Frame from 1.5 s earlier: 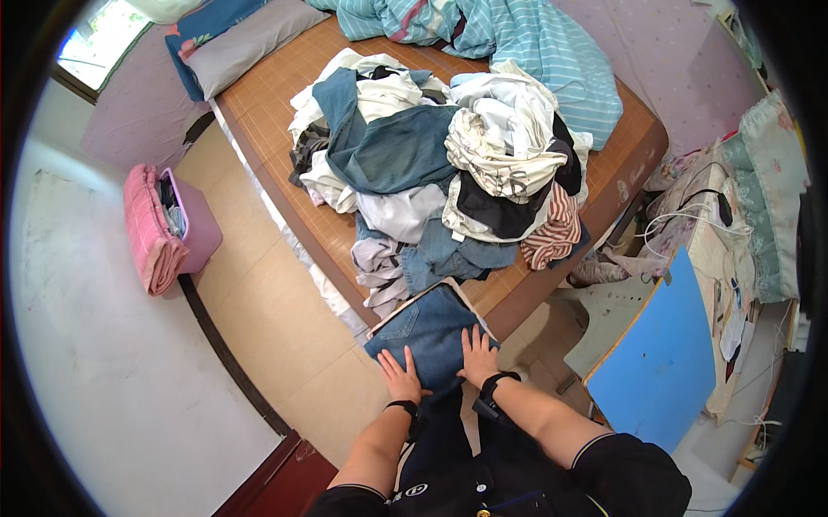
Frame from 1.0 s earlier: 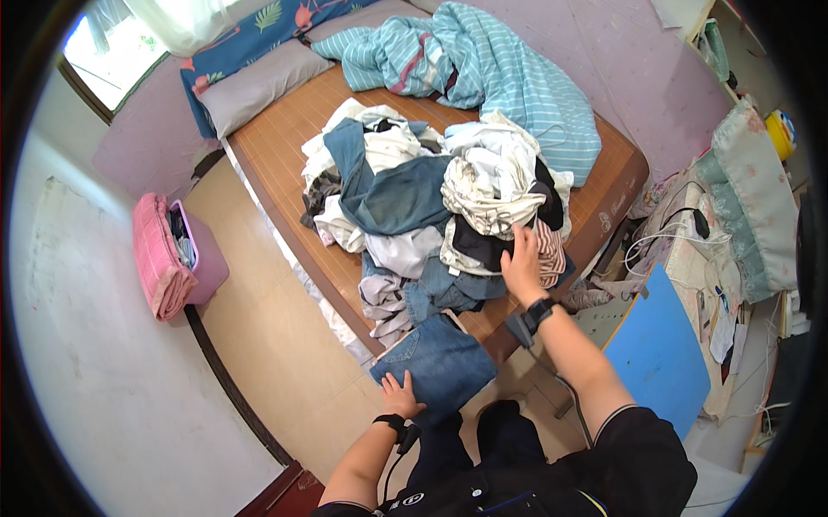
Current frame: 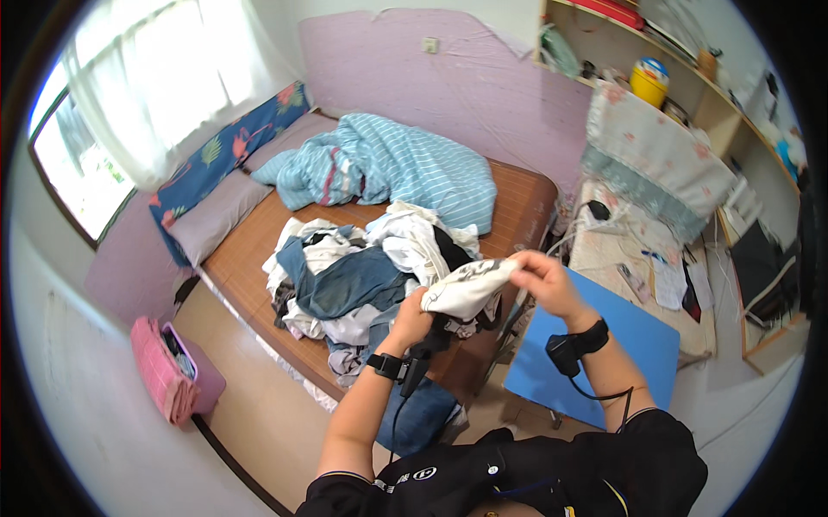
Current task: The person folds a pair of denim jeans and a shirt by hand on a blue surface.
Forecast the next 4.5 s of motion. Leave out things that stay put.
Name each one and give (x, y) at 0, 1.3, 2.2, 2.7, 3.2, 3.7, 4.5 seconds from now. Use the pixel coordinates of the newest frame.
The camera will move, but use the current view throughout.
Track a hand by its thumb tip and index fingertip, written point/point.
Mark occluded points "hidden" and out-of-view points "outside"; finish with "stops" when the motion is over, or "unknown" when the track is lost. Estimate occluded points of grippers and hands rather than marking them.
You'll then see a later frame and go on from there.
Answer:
cream printed T-shirt with black sleeves: (466, 290) (636, 344) (628, 343) (607, 355) (619, 351) (611, 344) (607, 347)
left hand: (433, 305)/(438, 293) (637, 287)/(627, 271) (613, 324)/(614, 327) (597, 331)/(593, 337) (602, 312)/(599, 317) (582, 261)/(578, 269) (568, 315)/(570, 325)
right hand: (514, 275)/(508, 270) (670, 377)/(667, 376) (686, 324)/(685, 325) (652, 361)/(654, 359) (664, 363)/(660, 361) (689, 354)/(687, 351) (677, 362)/(670, 363)

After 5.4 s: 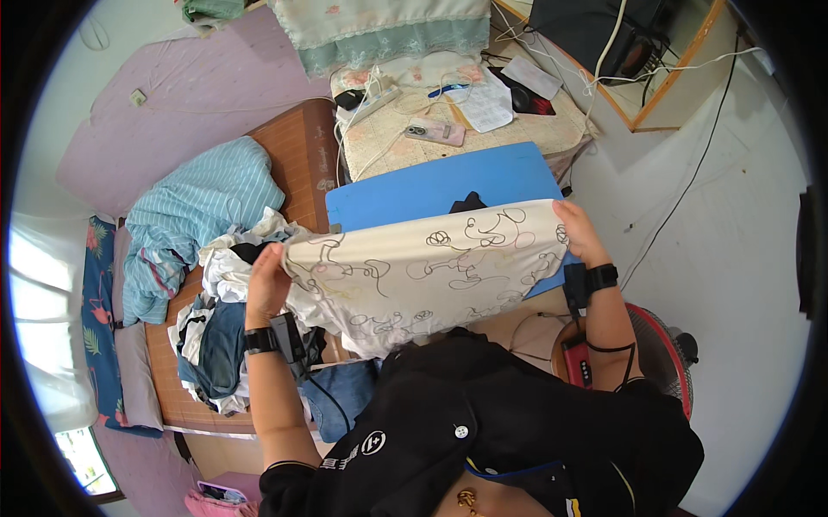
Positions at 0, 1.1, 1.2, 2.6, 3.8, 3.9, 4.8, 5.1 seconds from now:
cream printed T-shirt with black sleeves: (427, 274) (444, 269) (446, 271) (419, 260) (414, 259) (408, 261) (413, 254) (411, 251)
left hand: (275, 248)/(284, 250) (461, 227)/(466, 225) (458, 227)/(465, 225) (492, 248)/(479, 251) (475, 257)/(470, 250) (474, 254)/(462, 251) (483, 230)/(481, 226) (471, 219)/(463, 209)
right hand: (555, 200)/(547, 209) (493, 219)/(483, 219) (492, 227)/(483, 227) (488, 221)/(494, 227) (479, 236)/(476, 232) (473, 237)/(468, 232) (475, 242)/(472, 227) (477, 244)/(482, 233)

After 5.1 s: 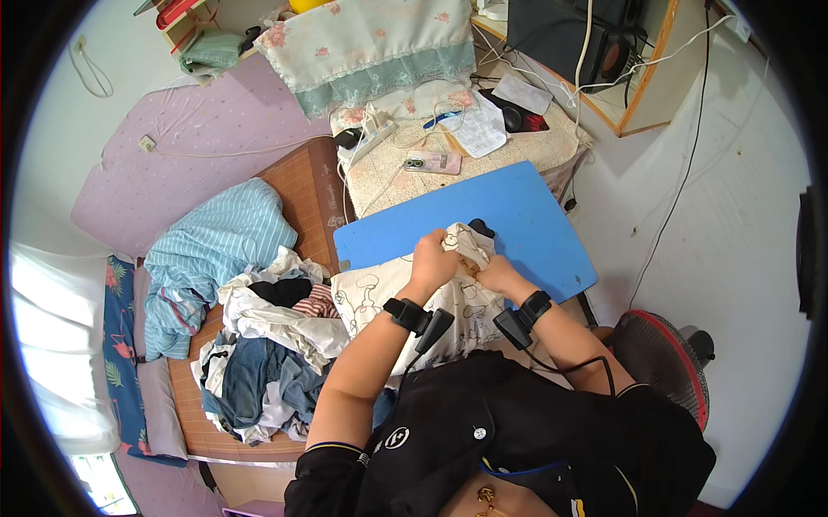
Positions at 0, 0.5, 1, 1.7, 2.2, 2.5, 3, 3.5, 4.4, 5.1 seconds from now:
cream printed T-shirt with black sleeves: (408, 284) (401, 285) (391, 292) (421, 307) (432, 305) (425, 305) (427, 309) (422, 310) (334, 233) (433, 283)
left hand: (458, 251)/(451, 243) (449, 254)/(448, 250) (440, 255)/(426, 260) (441, 274)/(427, 277) (440, 278)/(440, 261) (414, 237)/(408, 244) (354, 301)/(336, 295) (348, 339)/(358, 339) (153, 246)/(159, 227) (352, 331)/(364, 334)
right hand: (471, 272)/(476, 261) (464, 268)/(470, 253) (457, 272)/(463, 256) (463, 288)/(467, 269) (485, 275)/(491, 273) (459, 287)/(467, 270) (522, 265)/(520, 271) (497, 258)/(490, 261) (623, 93)/(598, 74) (536, 292)/(529, 299)

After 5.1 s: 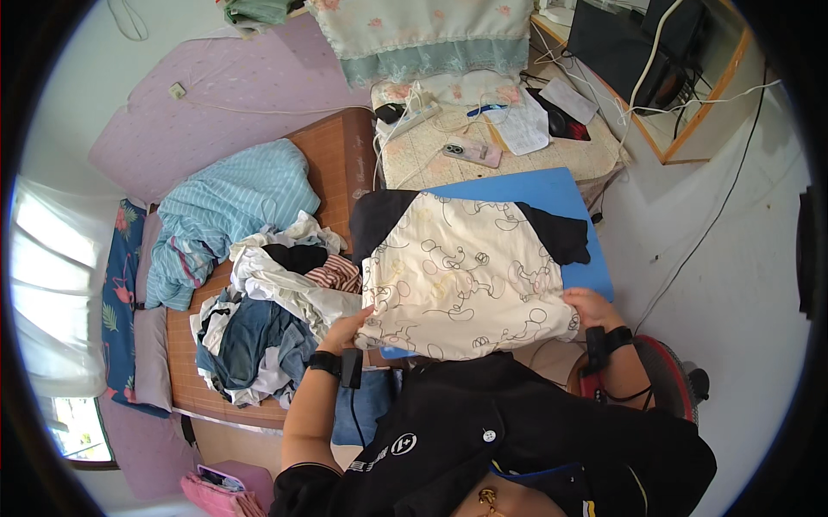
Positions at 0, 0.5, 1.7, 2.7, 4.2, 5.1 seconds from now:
cream printed T-shirt with black sleeves: (463, 274) (461, 226) (471, 246) (480, 254) (471, 253) (459, 264)
left hand: (371, 311)/(382, 316) (313, 187)/(324, 193) (376, 306)/(377, 311) (352, 238)/(350, 241) (333, 270)/(333, 275) (338, 284)/(333, 281)
right hand: (562, 299)/(554, 305) (598, 160)/(587, 162) (582, 282)/(581, 287) (583, 198)/(591, 198) (589, 216)/(595, 212) (506, 183)/(511, 175)

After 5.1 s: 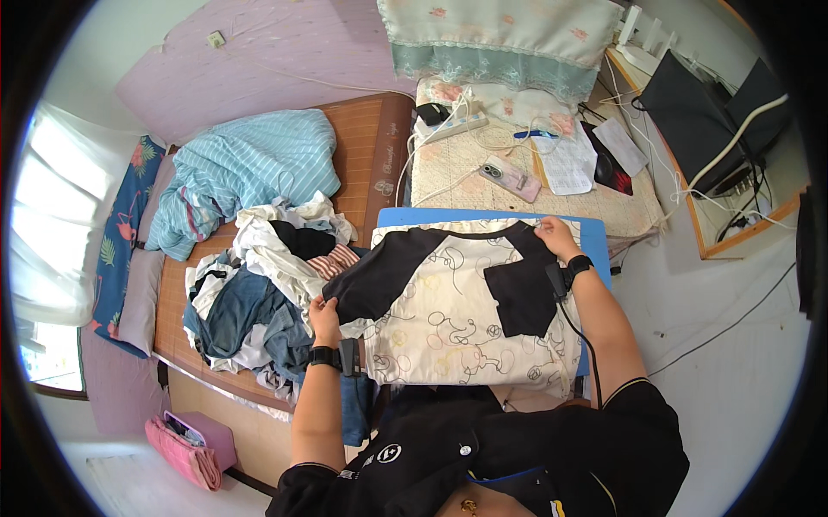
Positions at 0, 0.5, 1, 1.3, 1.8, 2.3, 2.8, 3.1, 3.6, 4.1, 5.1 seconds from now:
cream printed T-shirt with black sleeves: (463, 308) (449, 296) (431, 299) (412, 304) (404, 300) (404, 303) (413, 301) (432, 306) (429, 313) (432, 306) (490, 280)
left hand: (333, 297)/(328, 293) (327, 299)/(326, 295) (328, 293)/(335, 296) (316, 298)/(318, 298) (311, 297)/(310, 297) (307, 298)/(301, 287) (381, 324)/(374, 318) (374, 331)/(366, 318) (366, 339)/(357, 332) (365, 341)/(366, 335) (501, 260)/(494, 249)
right hand: (535, 230)/(542, 222) (517, 217)/(522, 211) (416, 231)/(413, 228) (403, 243)/(402, 239) (404, 216)/(408, 211) (398, 254)/(400, 254) (415, 264)/(420, 263) (397, 265)/(406, 258) (416, 271)/(424, 261) (373, 245)/(375, 242) (553, 302)/(562, 300)

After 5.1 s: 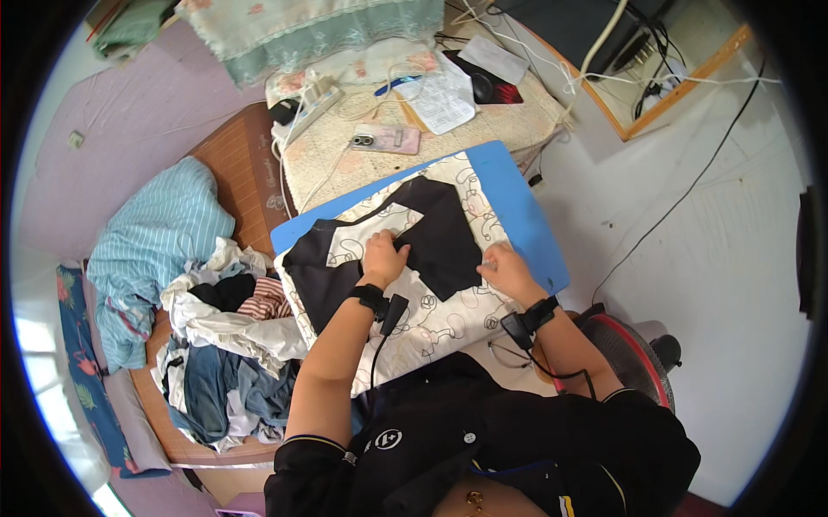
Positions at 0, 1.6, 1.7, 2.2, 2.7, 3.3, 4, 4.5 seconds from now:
cream printed T-shirt with black sleeves: (401, 274) (410, 290) (410, 295) (412, 314) (415, 358) (414, 452) (399, 302) (402, 295)
left hand: (404, 247)/(392, 238) (338, 368)/(338, 363) (347, 380)/(350, 382) (338, 406)/(346, 405) (344, 447)/(349, 441) (300, 482)/(303, 470) (283, 315)/(285, 308) (311, 347)/(311, 357)
right hand: (480, 268)/(490, 262) (520, 301)/(535, 278) (516, 295)/(529, 271) (531, 318)/(540, 318) (533, 367)/(529, 362) (572, 412)/(564, 408) (499, 227)/(490, 229) (500, 259)/(508, 260)

